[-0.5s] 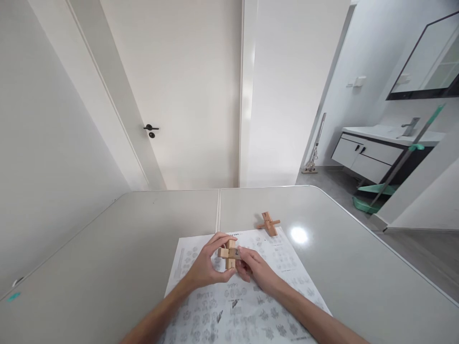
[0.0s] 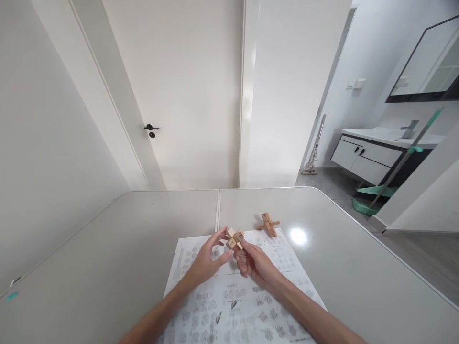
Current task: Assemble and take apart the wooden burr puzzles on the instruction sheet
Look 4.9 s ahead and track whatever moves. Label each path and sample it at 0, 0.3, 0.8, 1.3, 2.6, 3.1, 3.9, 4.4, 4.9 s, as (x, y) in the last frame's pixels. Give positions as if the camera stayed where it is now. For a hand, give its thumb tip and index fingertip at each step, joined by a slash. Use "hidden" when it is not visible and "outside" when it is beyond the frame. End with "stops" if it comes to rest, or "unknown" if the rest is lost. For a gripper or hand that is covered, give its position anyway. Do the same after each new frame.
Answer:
small light wooden burr puzzle: (234, 240) (234, 240) (230, 246) (230, 248) (231, 251) (244, 234) (254, 228) stops
brown wooden cross puzzle: (268, 225) (268, 225) (268, 225) (268, 225) (268, 225) (268, 225) (268, 222) (270, 215) (232, 244)
left hand: (230, 251)/(229, 228) (230, 247)/(234, 233) (233, 254)/(237, 239) (231, 259)/(234, 237) (237, 266)/(237, 239) (229, 246)/(229, 230) (215, 234)/(217, 232) (219, 236)/(221, 239) (232, 265)/(231, 231)
right hand: (243, 238)/(234, 252) (237, 245)/(234, 257) (235, 253)/(236, 267) (234, 255)/(230, 263) (238, 260)/(239, 271) (243, 236)/(240, 244) (268, 221)/(262, 232) (262, 223)/(259, 233) (235, 256)/(243, 270)

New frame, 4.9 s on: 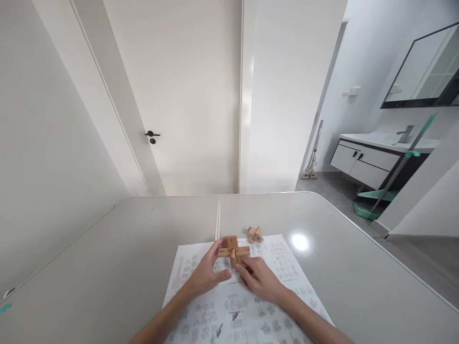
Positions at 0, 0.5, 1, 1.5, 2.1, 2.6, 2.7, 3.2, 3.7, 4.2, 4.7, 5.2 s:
left hand: (233, 273)/(232, 238) (236, 270)/(231, 237) (239, 281)/(232, 240) (239, 280)/(231, 239) (238, 280)/(232, 237) (236, 276)/(230, 237) (236, 276)/(230, 237) (237, 275)/(229, 235) (227, 252)/(233, 238) (227, 250)/(233, 248) (227, 250)/(229, 241) (228, 253)/(234, 252)
right hand: (236, 264)/(245, 279) (241, 255)/(243, 266) (241, 254)/(250, 270) (242, 251)/(250, 267) (241, 252)/(245, 266) (241, 251)/(243, 266) (241, 251)/(243, 266) (240, 252)/(241, 269) (237, 265)/(238, 276) (237, 261)/(239, 270) (243, 251)/(240, 254) (241, 252)/(239, 257)

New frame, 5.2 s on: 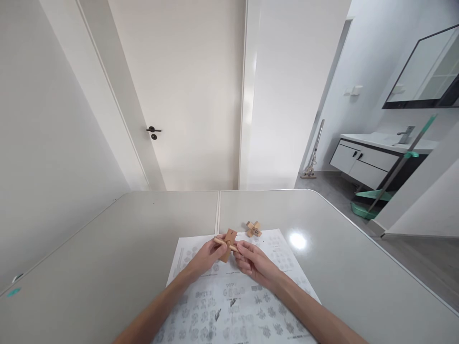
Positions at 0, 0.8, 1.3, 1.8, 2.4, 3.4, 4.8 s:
brown wooden cross puzzle: (228, 245) (228, 246) (227, 247) (226, 250) (226, 253) stops
left hand: (227, 245)/(233, 244) (234, 270)/(228, 230) (229, 264)/(227, 236) (228, 268)/(225, 239) (230, 275)/(228, 240) (231, 272)/(229, 239) (228, 269)/(230, 240)

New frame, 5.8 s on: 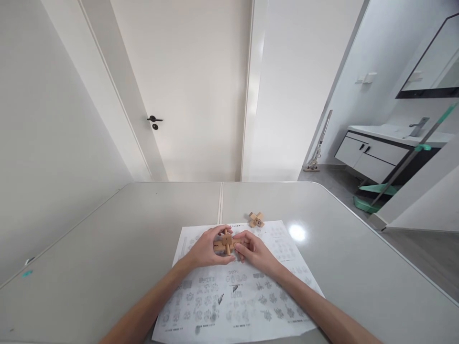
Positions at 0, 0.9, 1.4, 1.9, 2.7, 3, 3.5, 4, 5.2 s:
left hand: (233, 259)/(234, 230) (232, 262)/(234, 229) (232, 261)/(233, 227) (230, 246)/(235, 227) (233, 259)/(232, 228) (234, 259)/(232, 228) (232, 261)/(233, 229) (233, 261)/(232, 229) (230, 254)/(231, 229)
right hand: (236, 244)/(234, 241) (237, 244)/(235, 241) (236, 243)/(234, 241) (239, 239)/(238, 248) (239, 239)/(239, 248) (239, 239)/(238, 246) (239, 240)/(241, 249) (240, 240)/(239, 248) (239, 240)/(236, 243)

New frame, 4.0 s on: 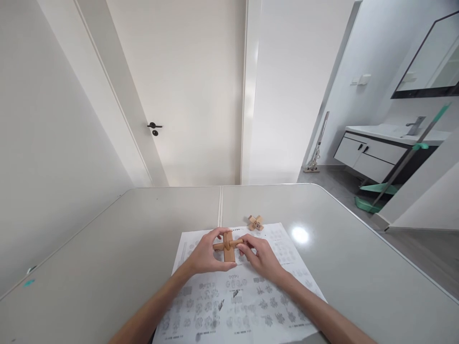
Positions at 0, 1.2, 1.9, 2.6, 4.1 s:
brown wooden cross puzzle: (229, 246) (227, 243) (227, 238) (224, 238) (230, 248)
left hand: (234, 266)/(232, 233) (230, 258)/(231, 233) (229, 253)/(234, 229) (220, 245)/(230, 226) (234, 268)/(235, 234)
right hand: (240, 244)/(239, 252) (239, 244)/(236, 247) (235, 250)/(233, 254) (232, 252)/(230, 255) (239, 248)/(238, 250)

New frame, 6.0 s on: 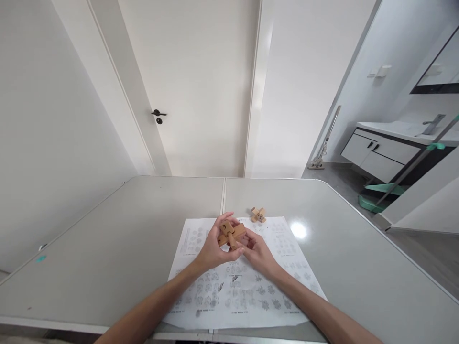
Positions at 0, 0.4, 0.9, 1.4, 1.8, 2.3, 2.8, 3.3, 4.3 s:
brown wooden cross puzzle: (231, 235) (232, 234) (231, 232) (230, 228) (226, 227) (223, 231) (224, 234) (224, 238) (229, 230)
slotted brown wooden puzzle piece: hidden hidden hidden hidden hidden (228, 227) (230, 228) (220, 216) (197, 216)
left hand: (243, 251)/(235, 215) (241, 250)/(238, 216) (241, 249)/(241, 221) (238, 240)/(235, 218) (238, 244)/(226, 208) (231, 233)/(220, 208) (232, 242)/(219, 207) (225, 226)/(216, 202) (221, 218)/(220, 231)
right hand: (236, 241)/(235, 242) (235, 242)/(236, 245) (234, 242)/(244, 237) (234, 239)/(245, 234) (231, 241)/(242, 238) (228, 241)/(240, 240) (230, 243)/(241, 241) (230, 246)/(239, 243) (238, 234)/(235, 228)

